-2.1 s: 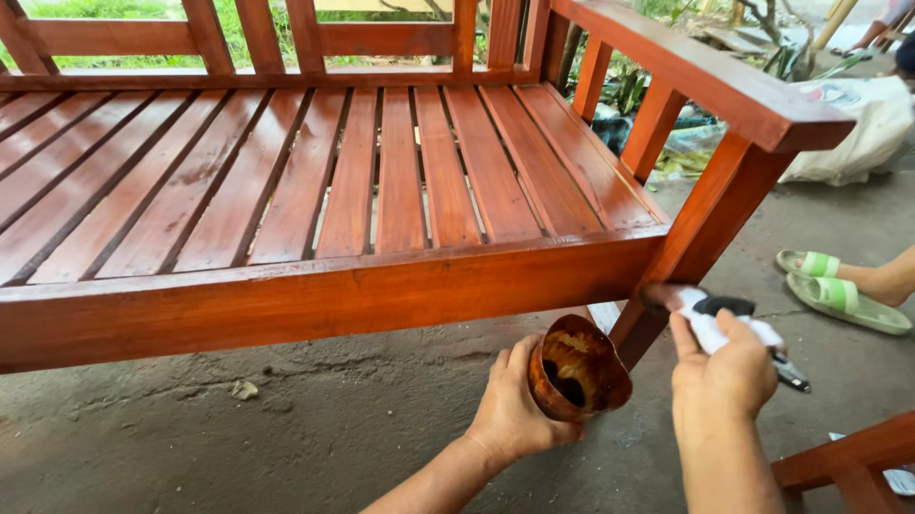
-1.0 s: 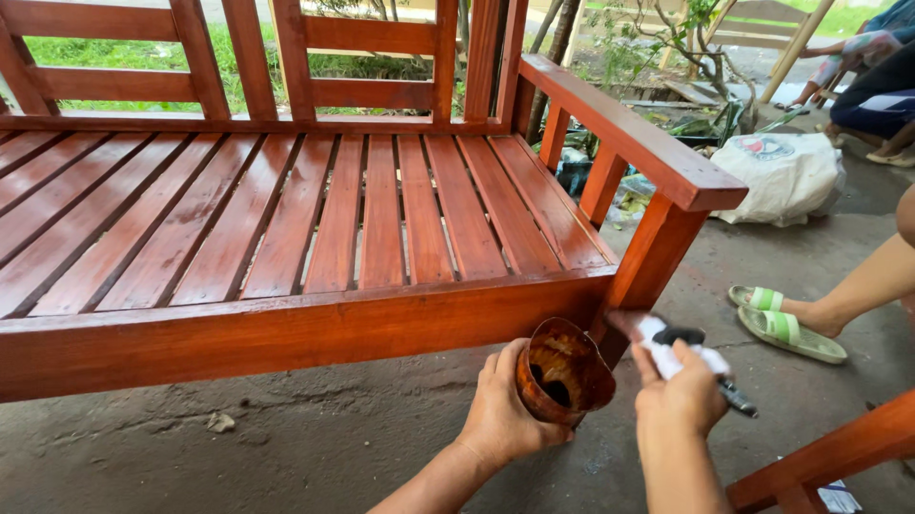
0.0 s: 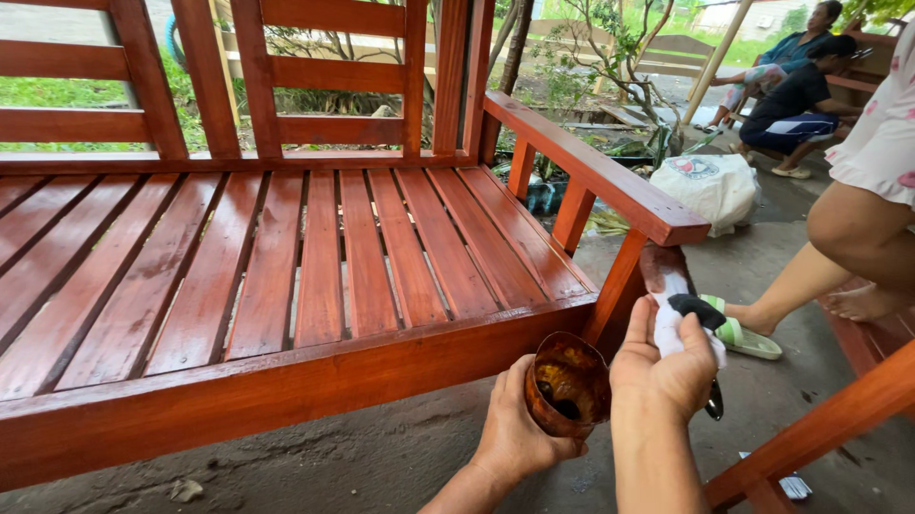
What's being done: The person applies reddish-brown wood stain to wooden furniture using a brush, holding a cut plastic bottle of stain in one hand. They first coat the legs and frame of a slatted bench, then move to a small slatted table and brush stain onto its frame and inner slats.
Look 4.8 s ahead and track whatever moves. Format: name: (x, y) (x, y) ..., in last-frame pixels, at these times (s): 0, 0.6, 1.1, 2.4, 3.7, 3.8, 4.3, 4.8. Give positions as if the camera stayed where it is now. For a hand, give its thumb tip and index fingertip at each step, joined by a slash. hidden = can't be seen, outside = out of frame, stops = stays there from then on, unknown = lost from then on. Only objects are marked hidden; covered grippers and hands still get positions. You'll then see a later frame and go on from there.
cut plastic bottle of stain: (568, 385) (570, 390) (554, 395) (559, 412) (569, 403) stops
paintbrush wrapped in cloth: (682, 321) (683, 337) (663, 401) (696, 365) (775, 333) (755, 315) (719, 299) (681, 301)
left hand: (583, 450)/(534, 357) (582, 448)/(540, 362) (563, 450)/(524, 367) (557, 464)/(535, 379) (575, 448)/(557, 381) stops
right hand: (693, 319)/(696, 307) (691, 347)/(697, 338) (658, 391)/(668, 389) (694, 370)/(714, 351) (786, 347)/(804, 327) (772, 328)/(790, 311) (701, 308)/(719, 317) (660, 309)/(673, 311)

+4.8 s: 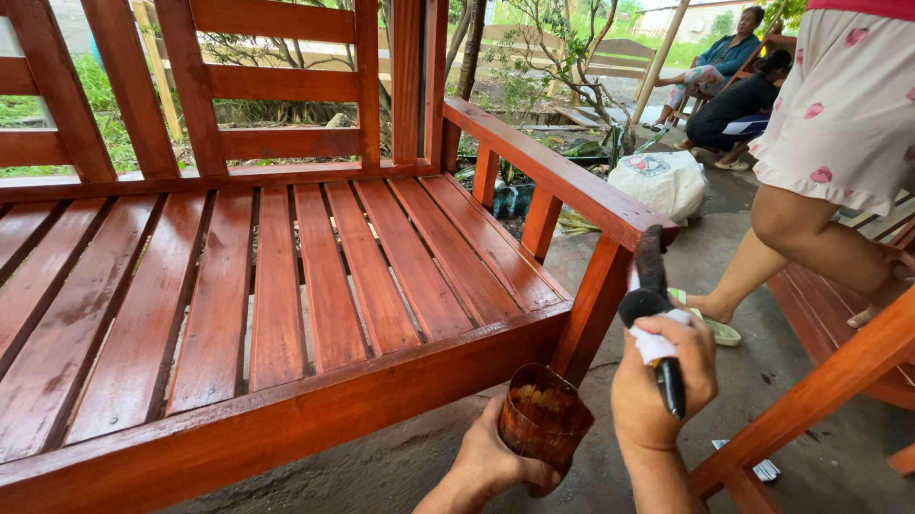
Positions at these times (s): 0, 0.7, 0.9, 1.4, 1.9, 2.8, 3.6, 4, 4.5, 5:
cut plastic bottle of stain: (545, 423) (540, 419) (538, 418) (529, 422) (487, 456) (437, 474) (424, 488) (410, 497) (416, 498) (408, 501)
paintbrush wrapped in cloth: (653, 317) (699, 333) (661, 315) (679, 310) (601, 418) (513, 433) (481, 408) (477, 412) (471, 419) (460, 413)
left hand: (553, 475)/(528, 398) (549, 470)/(519, 389) (547, 471)/(517, 391) (534, 474)/(508, 393) (489, 509)/(462, 431) outside/(410, 449) outside/(395, 473) outside/(378, 482) outside/(387, 480) outside/(381, 485)
right hand: (634, 326)/(647, 328) (665, 340)/(685, 335) (637, 324)/(654, 320) (661, 326)/(683, 333) (597, 423)/(610, 414) (512, 446)/(512, 449) (477, 394)/(475, 390) (438, 344)/(435, 334) (481, 399)/(476, 386) (476, 410)/(477, 402)

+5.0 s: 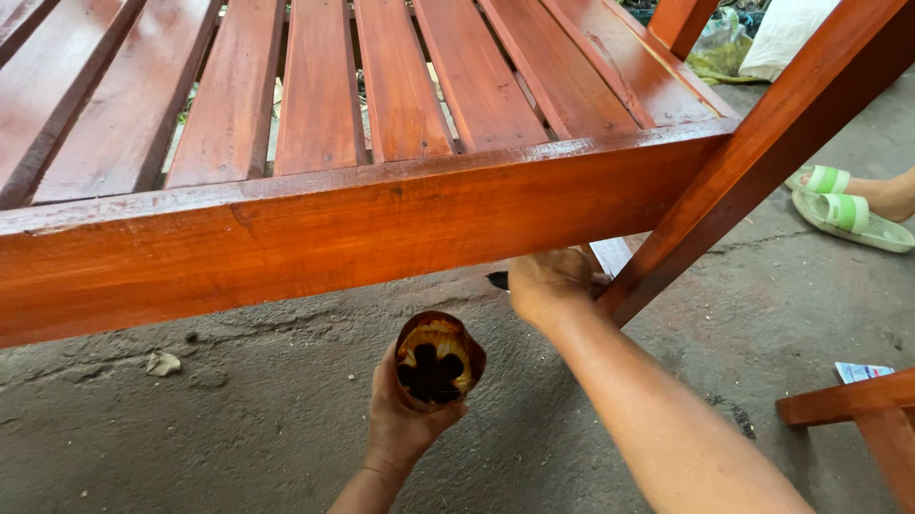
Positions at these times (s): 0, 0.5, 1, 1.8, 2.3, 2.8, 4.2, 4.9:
cut plastic bottle of stain: (437, 363) (445, 367) (442, 364) (464, 356) (515, 342) (571, 341) (525, 198) outside
paintbrush wrapped in cloth: (509, 280) (520, 269) (577, 293) (572, 358) (625, 311) (676, 270) (841, 197) (649, 22)
left hand: (465, 408)/(409, 342) (474, 412)/(418, 341) (467, 407)/(408, 341) (492, 401)/(438, 333) (536, 396)/(479, 314) (577, 411)/(528, 299) (579, 252)/(460, 143) outside
right hand: (529, 279)/(533, 270) (538, 263)/(540, 261) (547, 316)/(539, 316) (576, 366)/(566, 353) (620, 340)/(609, 330) (676, 294)/(658, 275) (818, 294)/(821, 289) (635, 61)/(624, 67)

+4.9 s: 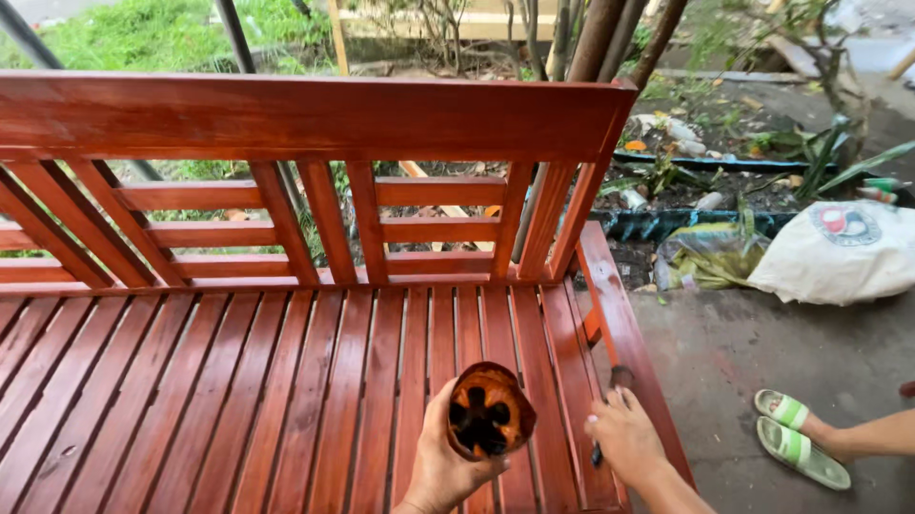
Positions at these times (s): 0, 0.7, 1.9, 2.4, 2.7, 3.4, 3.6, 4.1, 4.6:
cut plastic bottle of stain: (489, 413) (502, 363) (504, 343) (491, 333) (494, 322) (506, 287) (510, 280) (509, 262) (510, 249)
paintbrush wrapped in cloth: (612, 404) (561, 279) (570, 336) (569, 317) (574, 297) (601, 266) (611, 251) (654, 189) (703, 126)
left hand: (507, 458)/(460, 378) (534, 390)/(471, 340) (530, 368)/(482, 325) (511, 359)/(470, 314) (516, 351)/(472, 304) (526, 316)/(483, 266) (529, 312)/(486, 262) (528, 294)/(485, 241) (531, 287)/(483, 228)
right hand: (599, 430)/(595, 426) (551, 299)/(549, 303) (588, 344)/(582, 339) (579, 314)/(584, 314) (579, 295)/(589, 293) (610, 263)/(619, 259) (622, 246)/(631, 241) (667, 178)/(676, 173) (730, 121)/(739, 111)

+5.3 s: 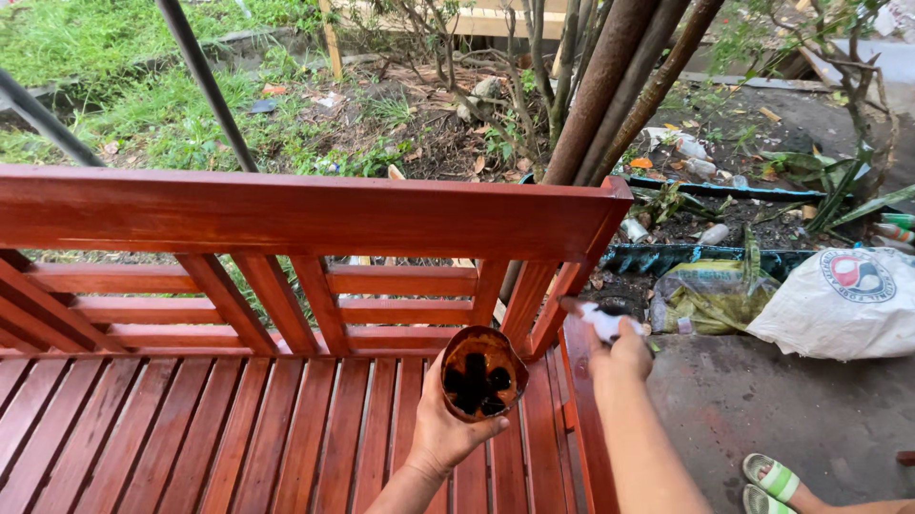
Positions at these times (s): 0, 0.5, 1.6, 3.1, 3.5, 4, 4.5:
cut plastic bottle of stain: (482, 374) (500, 375) (494, 391) outside outside (532, 436) (486, 412)
paintbrush wrapped in cloth: (606, 320) (690, 285) (586, 336) outside outside (649, 496) (617, 357)
left hand: (507, 423)/(455, 348) (527, 420)/(473, 350) (526, 433)/(467, 369) outside outside/(561, 487) (561, 499)/(497, 405) (517, 461)/(454, 392)
right hand: (627, 320)/(625, 319) (715, 298)/(720, 290) (593, 335)/(604, 340) outside outside (666, 481)/(675, 480) (634, 345)/(639, 350)

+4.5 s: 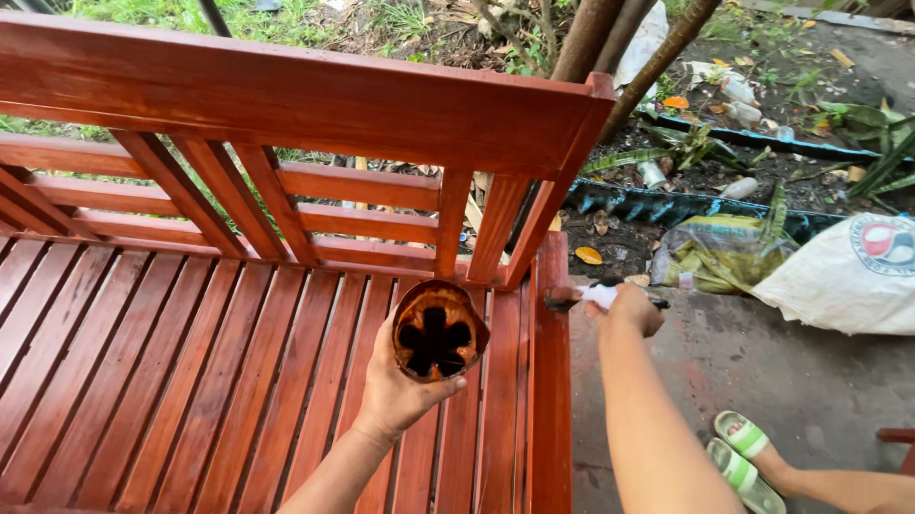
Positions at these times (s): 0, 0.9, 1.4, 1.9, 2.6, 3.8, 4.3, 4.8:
cut plastic bottle of stain: (439, 331) (455, 321) (448, 339) (465, 415) (474, 497) (462, 353) (462, 348) (470, 344)
paintbrush wrapped in cloth: (600, 297) (622, 257) (582, 279) (582, 398) outside (574, 334) (583, 302) (585, 314)
left hand: (463, 381)/(409, 308) (482, 368)/(427, 297) (478, 385)/(422, 316) (490, 478)/(433, 376) outside/(434, 447) (494, 405)/(432, 331) (497, 396)/(436, 328) (506, 391)/(445, 326)
right hand: (619, 286)/(626, 293) (623, 245)/(632, 243) (594, 271)/(607, 272) (599, 393)/(609, 398) outside (572, 340)/(574, 319) (570, 303)/(584, 296) (580, 316)/(590, 307)

